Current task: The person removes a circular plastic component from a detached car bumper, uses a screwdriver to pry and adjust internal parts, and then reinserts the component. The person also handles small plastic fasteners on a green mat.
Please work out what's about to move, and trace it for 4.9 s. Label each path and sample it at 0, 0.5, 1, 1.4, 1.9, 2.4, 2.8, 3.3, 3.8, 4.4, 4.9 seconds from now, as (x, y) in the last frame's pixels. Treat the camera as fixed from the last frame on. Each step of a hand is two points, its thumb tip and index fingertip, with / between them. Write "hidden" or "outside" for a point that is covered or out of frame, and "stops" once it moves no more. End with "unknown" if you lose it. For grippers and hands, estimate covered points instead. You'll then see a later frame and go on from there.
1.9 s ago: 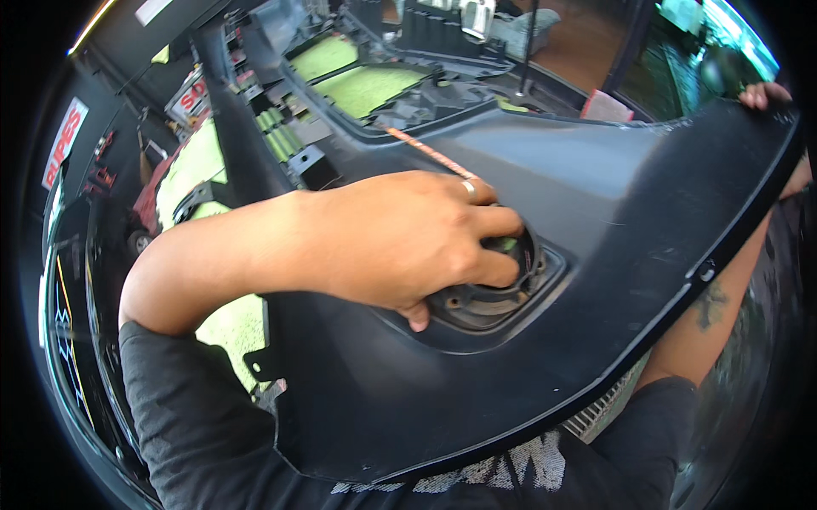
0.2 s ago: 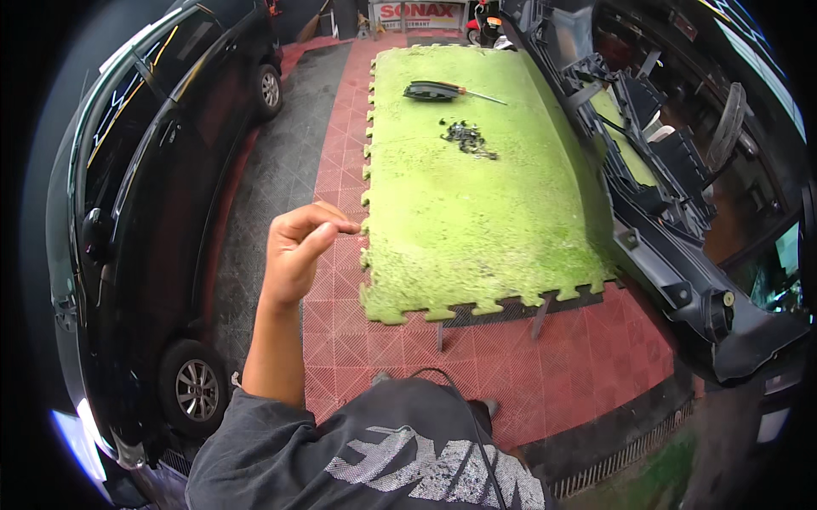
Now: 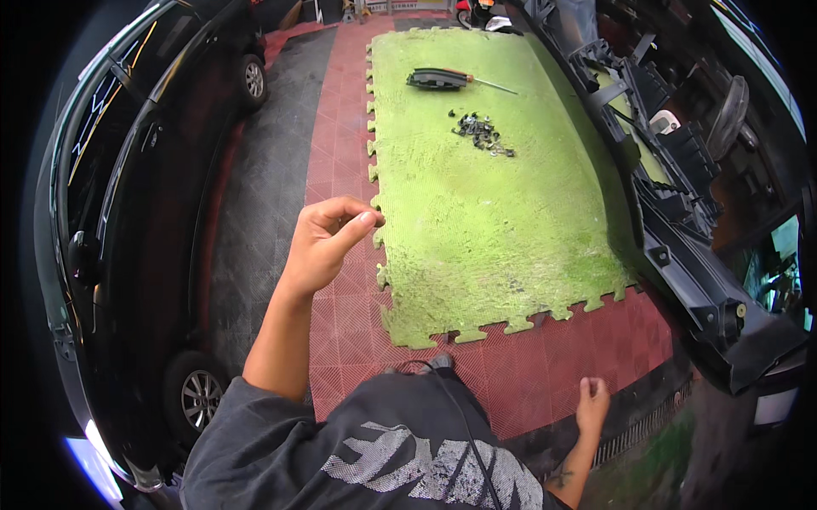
left hand: (371, 218)/(380, 220) (331, 163)/(336, 166) (372, 96)/(376, 99) (421, 100)/(426, 98) (479, 117)/(485, 117) (483, 124)/(487, 128) (480, 121)/(490, 123) (487, 102)/(491, 103) (474, 91)/(480, 92) (489, 103)/(496, 101) (444, 99)/(446, 109)
right hand: (582, 382)/(583, 384) (508, 299)/(530, 284) (437, 234)/(458, 226) (499, 147)/(505, 148) (511, 152)/(515, 155) (511, 130)/(513, 135) (462, 135)/(472, 138) (471, 134)/(477, 139) (472, 132)/(476, 138) (519, 190)/(511, 185) (475, 177)/(463, 175)

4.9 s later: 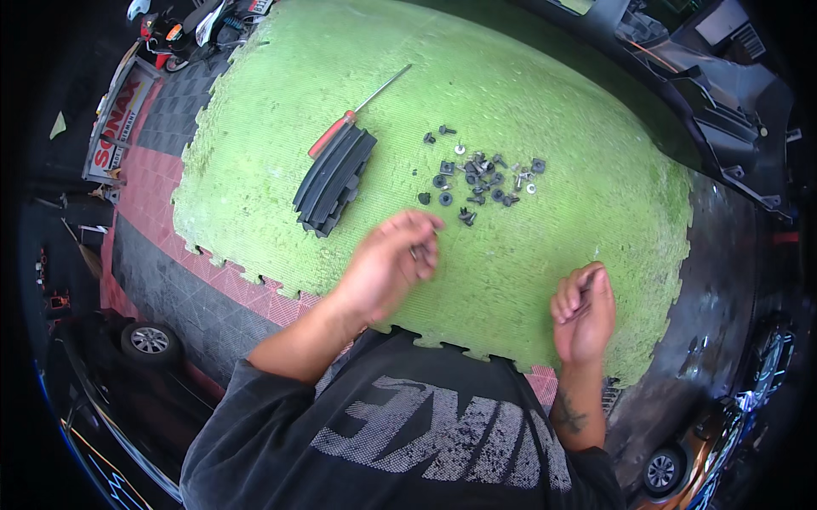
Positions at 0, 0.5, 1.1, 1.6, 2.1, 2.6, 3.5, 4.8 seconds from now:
red-handled screwdriver: (354, 113) (354, 113) (354, 113) (354, 113) (354, 113) (354, 113) (349, 111) (759, 317)
small metal screw: (417, 252) (457, 306) hidden hidden hidden hidden hidden hidden
left hand: (422, 222)/(439, 227) (461, 269)/(482, 289) (456, 295)/(468, 281) (542, 341)/(540, 353) (638, 398)/(639, 401) (679, 356)/(670, 371) (356, 106)/(335, 106) (775, 322)/(758, 336)
right hand: (593, 271)/(582, 283) (501, 323)/(510, 299) (521, 350)/(521, 337) (567, 411)/(571, 407) (629, 446)/(632, 438) (681, 384)/(686, 378) (686, 327)/(687, 319) (725, 344)/(727, 338)

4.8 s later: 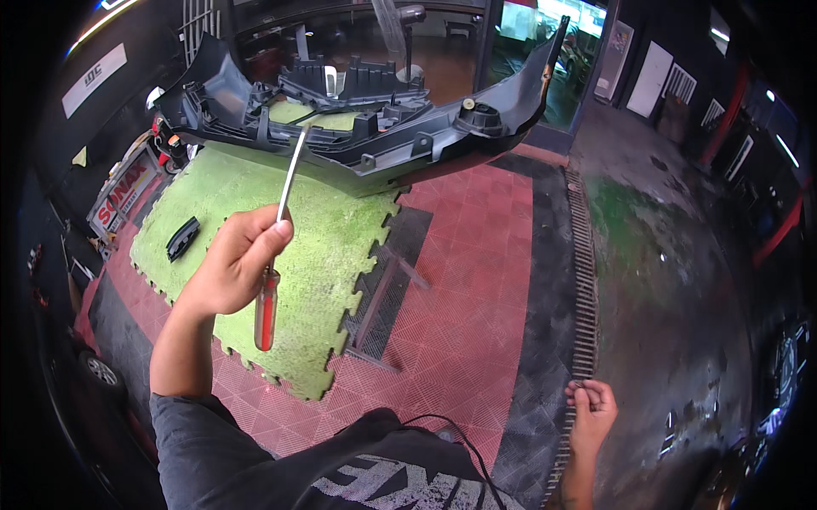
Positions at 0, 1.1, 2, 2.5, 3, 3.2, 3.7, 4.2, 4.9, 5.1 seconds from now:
red-handled screwdriver: (277, 236) (342, 114) (393, 92) (397, 91) (383, 104) (377, 103) (367, 96) (360, 101) (433, 95) (399, 77)
small metal screw: hidden hidden hidden hidden (402, 96) (395, 93) (387, 87) hidden hidden hidden
left hand: (287, 224)/(273, 252) (347, 93)/(346, 115) (403, 76)/(396, 97) (409, 73)/(400, 94) (381, 72)/(392, 86) (370, 73)/(384, 82) (361, 68)/(384, 65) (357, 73)/(369, 85) (454, 98)/(446, 97) (429, 86)/(419, 88)
right hand: (577, 388)/(581, 381) (499, 112)/(496, 109) (486, 126)/(484, 126) (488, 125)/(479, 123) (477, 115)/(469, 106) (428, 87)/(418, 75) (400, 83)/(390, 78) (475, 68)/(466, 67) (510, 114)/(500, 116) (504, 115)/(485, 108)

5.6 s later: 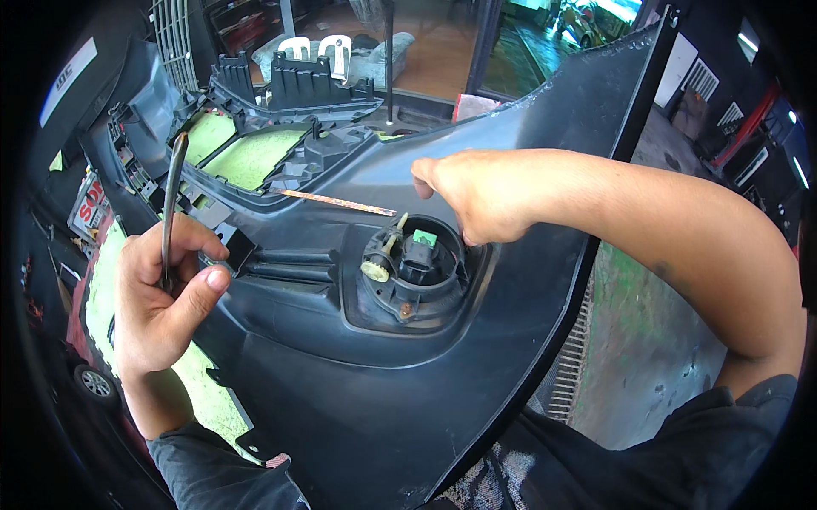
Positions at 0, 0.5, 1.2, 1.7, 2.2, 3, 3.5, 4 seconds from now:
red-handled screwdriver: (166, 255) (164, 243) (168, 246) (171, 239) (209, 217) (278, 162) (301, 4) hidden
left hand: (226, 273)/(213, 257) (222, 263)/(211, 242) (227, 265)/(214, 246) (229, 258)/(222, 236) (277, 246)/(267, 228) (258, 69)/(279, 140) outside (361, 159)/(374, 147)
right hand: (478, 235)/(437, 192) (484, 235)/(455, 209) (488, 241)/(485, 230) (486, 245)/(486, 234) (484, 247)/(486, 237) (480, 255)/(484, 240) outside/(399, 41) (669, 32)/(649, 16)

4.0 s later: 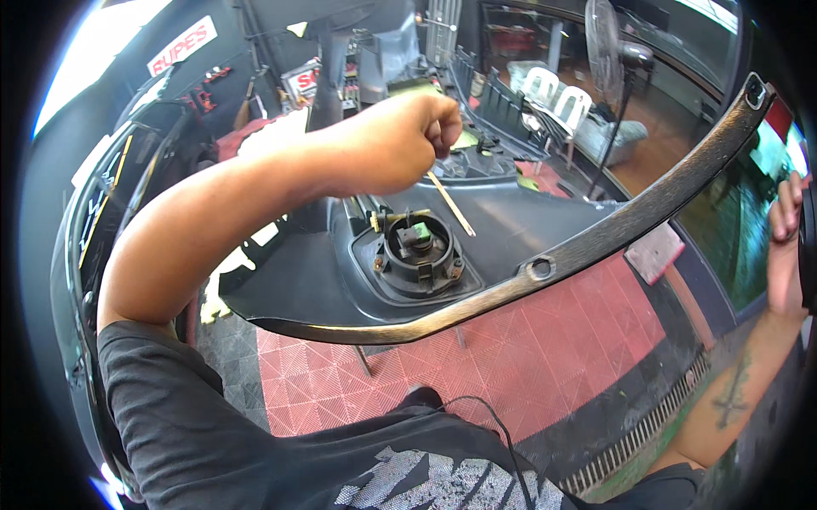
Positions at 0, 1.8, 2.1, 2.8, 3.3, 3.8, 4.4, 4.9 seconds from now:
red-handled screwdriver: hidden (416, 212) (424, 233) (424, 249) (406, 228) (428, 250) (431, 236) (412, 242)
left hand: (424, 149)/(438, 148) (497, 414)/(361, 297) outside/(343, 445) (558, 405)/(450, 305) (512, 399)/(424, 308) (496, 413)/(417, 312) (486, 404)/(425, 312) (491, 404)/(433, 313)

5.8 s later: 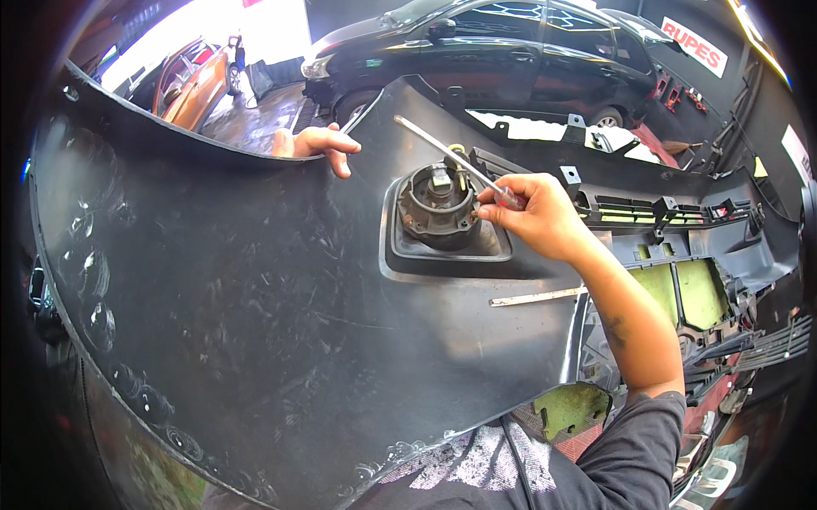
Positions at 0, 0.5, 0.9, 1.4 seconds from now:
red-handled screwdriver: (480, 176) (460, 190) (457, 198) (475, 180)

